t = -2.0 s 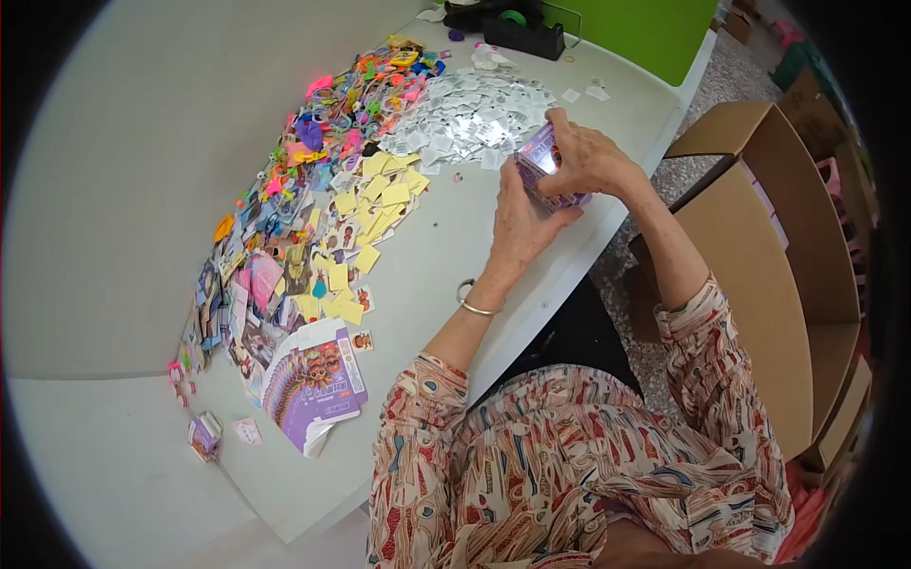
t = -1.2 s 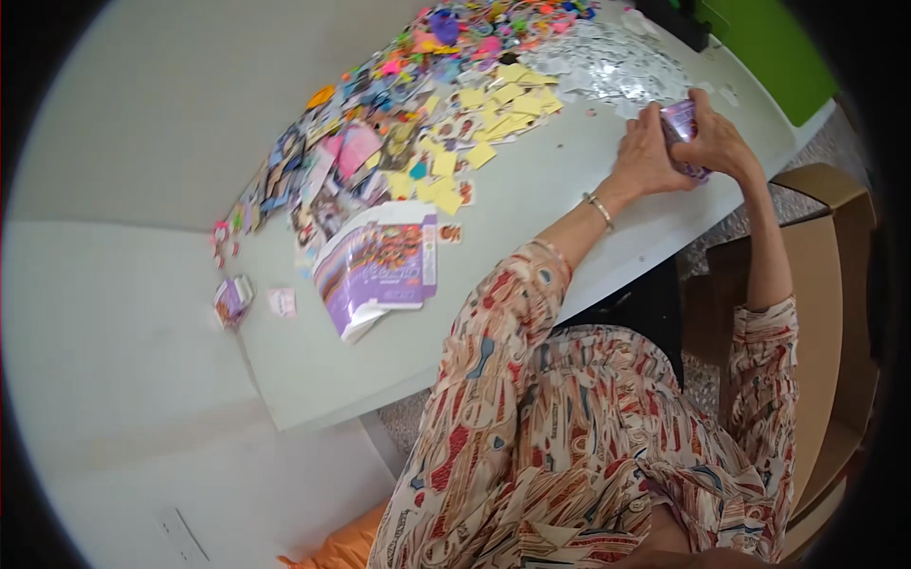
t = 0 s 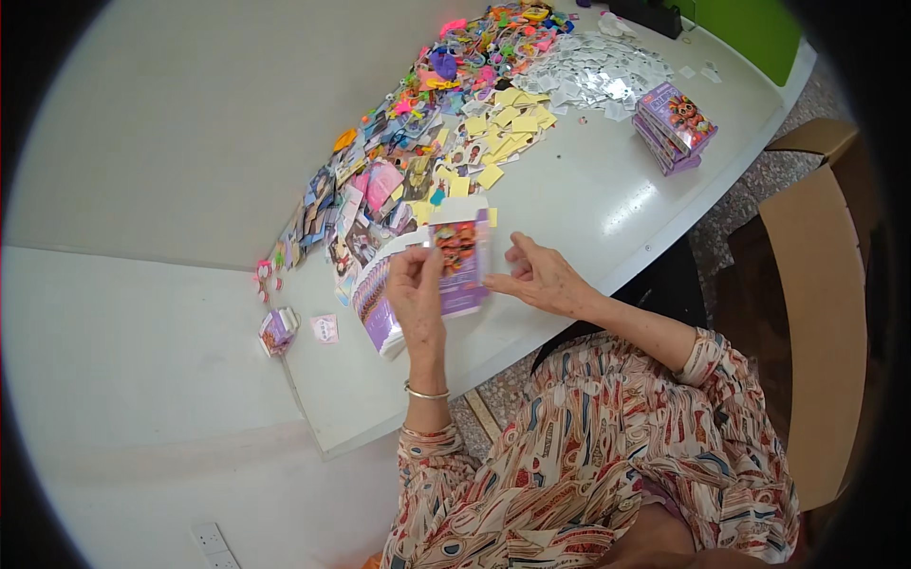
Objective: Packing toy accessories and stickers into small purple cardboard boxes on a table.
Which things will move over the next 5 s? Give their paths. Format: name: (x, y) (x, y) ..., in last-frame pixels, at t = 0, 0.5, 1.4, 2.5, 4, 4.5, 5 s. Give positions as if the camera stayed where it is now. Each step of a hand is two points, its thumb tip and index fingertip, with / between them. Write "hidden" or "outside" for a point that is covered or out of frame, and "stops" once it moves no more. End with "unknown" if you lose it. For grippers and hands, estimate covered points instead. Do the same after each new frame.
purple cardboard box: (458, 259) (547, 230) (579, 259) (593, 264) (584, 162) stops
purple cardboard box: hidden (423, 278) (423, 278) (423, 278) (530, 248) (559, 254) (585, 284)
left hand: (435, 253)/(431, 257) (522, 241)/(498, 216) (555, 281)/(549, 228) (547, 260)/(553, 236) (528, 220)/(517, 228) (530, 247)/(515, 217) (564, 281)/(556, 227)
right hand: (487, 290)/(513, 249) (531, 268)/(559, 221) (571, 294)/(563, 262) (578, 296)/(571, 261) (517, 290)/(555, 204) (545, 283)/(563, 230) (570, 298)/(564, 271)

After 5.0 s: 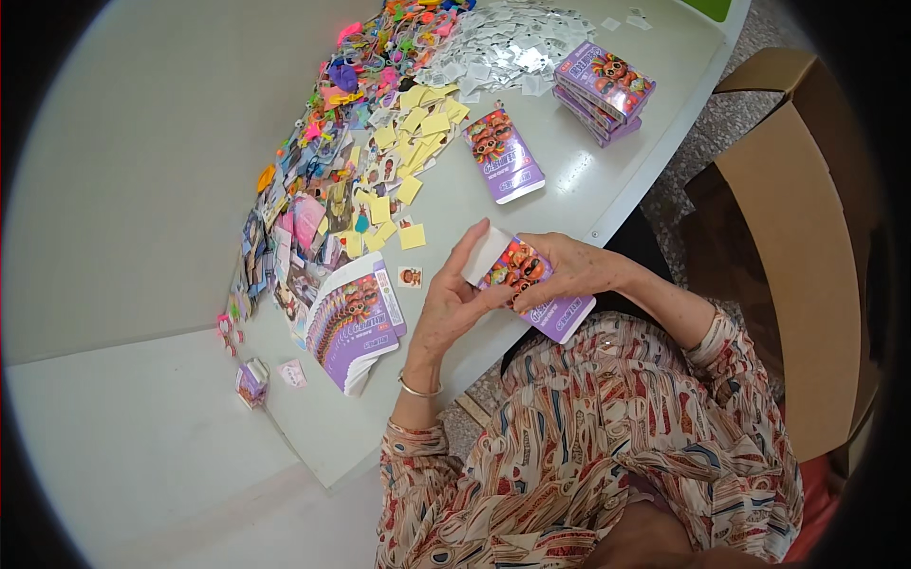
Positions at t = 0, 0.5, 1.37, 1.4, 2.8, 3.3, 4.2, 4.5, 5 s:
purple cardboard box: (534, 284) (540, 283) (547, 287) (548, 287) (447, 167) stops
purple cardboard box: (367, 306) (367, 306) (367, 306) (367, 306) (438, 276) (482, 253) (524, 284) stops
left hand: (509, 288)/(489, 229) (518, 294)/(504, 240) (495, 282)/(497, 263) (498, 284)/(500, 263) (412, 248)/(405, 251) (457, 269)/(439, 240) (507, 314)/(493, 253) (503, 290)/(472, 235) (478, 268)/(481, 250)
right hand: (518, 307)/(508, 275) (524, 309)/(507, 272) (524, 310)/(521, 267) (525, 310)/(523, 268) (474, 320)/(484, 222) (488, 292)/(498, 217) (521, 325)/(518, 270) stops

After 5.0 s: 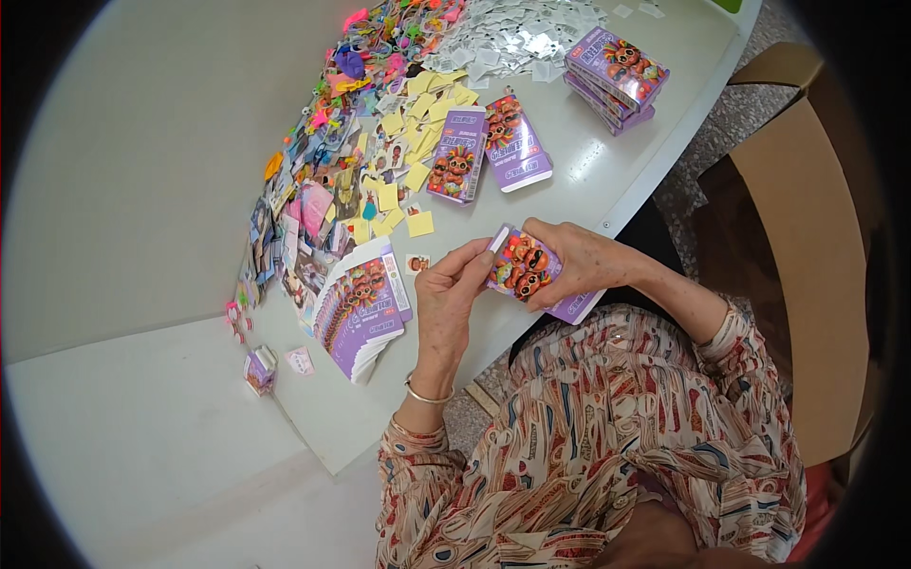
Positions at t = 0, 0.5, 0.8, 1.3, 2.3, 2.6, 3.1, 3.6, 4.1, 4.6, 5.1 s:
purple cardboard box: (457, 155) (457, 155) (457, 155) (436, 161) (495, 250) (500, 251) (503, 265) (508, 254) (511, 253) (524, 227) (555, 152)
purple cardboard box: (539, 273) (550, 278) (515, 227) (520, 118) stops
left hand: (487, 256)/(491, 238) (502, 269)/(507, 244) (465, 200)/(459, 181) (457, 209)/(409, 173) (452, 254)/(453, 231) (457, 260)/(458, 239) (463, 265)/(466, 255) (474, 269)/(467, 236) (476, 263)/(470, 235) (475, 245)/(477, 219) (406, 309)/(367, 259)
right hand: (534, 309)/(532, 255) (535, 308)/(533, 252) (545, 254)/(550, 213) (545, 248)/(555, 212) (512, 282)/(499, 208) (517, 286)/(501, 209) (518, 293)/(501, 221) (523, 288)/(505, 207) (526, 300)/(518, 187) (527, 263)/(522, 166) (501, 211)/(502, 128)

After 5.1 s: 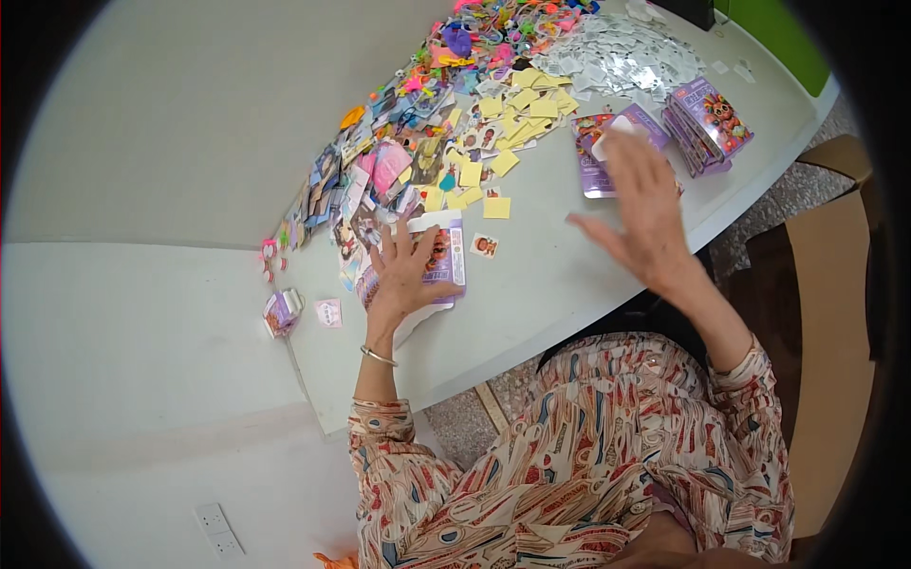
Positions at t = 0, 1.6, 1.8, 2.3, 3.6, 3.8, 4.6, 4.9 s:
purple cardboard box: (434, 257) (591, 271) (592, 277) (600, 272) (585, 269) (587, 268) (590, 261) (606, 250)
small cartoon sticker: (484, 246) (484, 246) (484, 246) (484, 246) (484, 246) (496, 246) (551, 249) hidden
left hand: (454, 290)/(429, 232) (555, 275)/(549, 229) (568, 280)/(555, 213) (571, 264)/(553, 217) (540, 263)/(549, 247) (518, 258)/(512, 240) (543, 235)/(543, 230) (559, 125)/(554, 122)
right hand: (582, 217)/(607, 142) (574, 301)/(577, 262) (579, 309)/(577, 271) (579, 300)/(581, 263) (586, 347)/(592, 219) (582, 308)/(596, 229) (592, 310)/(612, 245) (596, 296)/(627, 243)

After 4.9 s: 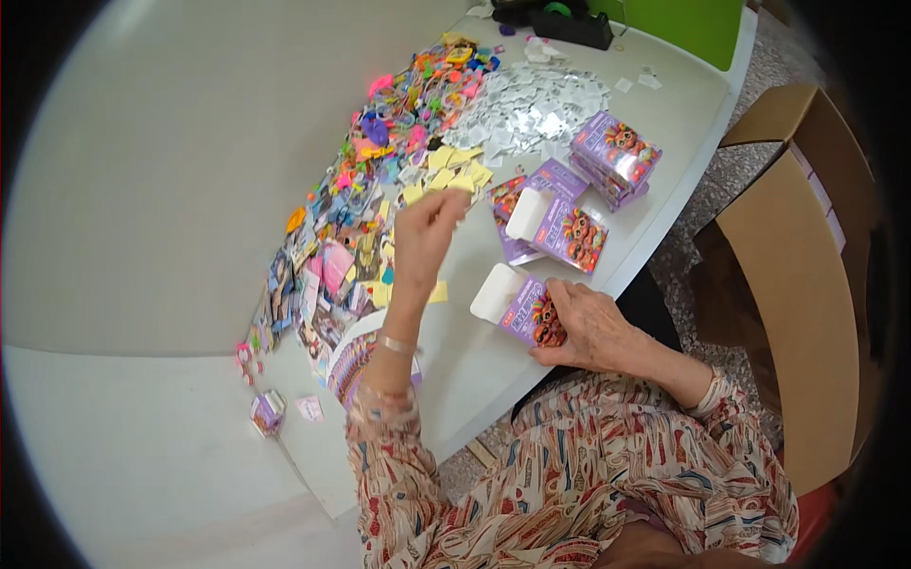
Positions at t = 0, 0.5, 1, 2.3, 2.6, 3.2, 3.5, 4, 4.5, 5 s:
purple cardboard box: (532, 313) (525, 317) (545, 321) (530, 325) (530, 320) (513, 315) (507, 312) (506, 311) (496, 304) (501, 320)
handful of small silver packets: hidden (471, 134) (458, 262) stops
colorful picture card: hidden hidden hidden hidden hidden hidden hidden (325, 263) (363, 279) (471, 295)
left hand: (466, 203)/(463, 199) (475, 130)/(461, 134) (443, 261)/(445, 258) (490, 322)/(493, 305) (490, 326)/(496, 309) (343, 249)/(324, 271) (337, 258)/(319, 269) (338, 265)/(324, 274) (325, 285)/(323, 276) (473, 307)/(469, 298)
right hand: (537, 353)/(557, 295) (533, 359)/(554, 305) (559, 361)/(572, 301) (545, 360)/(549, 303) (544, 355)/(547, 296) (521, 350)/(528, 284) (519, 345)/(527, 279) (518, 346)/(526, 283) (511, 342)/(519, 287) (515, 353)/(519, 296)

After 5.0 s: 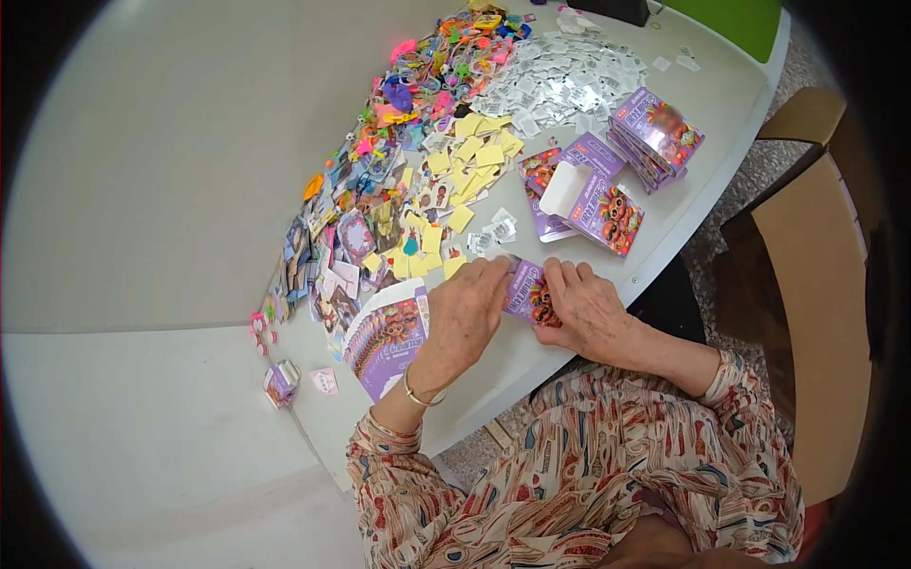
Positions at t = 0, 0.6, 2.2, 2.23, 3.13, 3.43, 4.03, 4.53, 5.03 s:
pink toy with blue clip: hidden hidden (400, 206) (403, 203) (416, 223) (473, 250) (510, 251) (523, 265) hidden
left hand: (507, 279)/(504, 270) (407, 160)/(387, 162) (394, 231)/(384, 216) (396, 223)/(386, 209) (402, 231)/(406, 213) (451, 250)/(460, 234) (501, 273)/(502, 251) (513, 298)/(518, 284) (532, 293)/(534, 270)
right hand: (545, 330)/(555, 271) (547, 322)/(562, 260) (552, 329)/(569, 268) (552, 329)/(570, 268) (542, 321)/(558, 266) (543, 321)/(559, 268) (550, 320)/(565, 269) (551, 324)/(564, 270) (543, 316)/(551, 250)

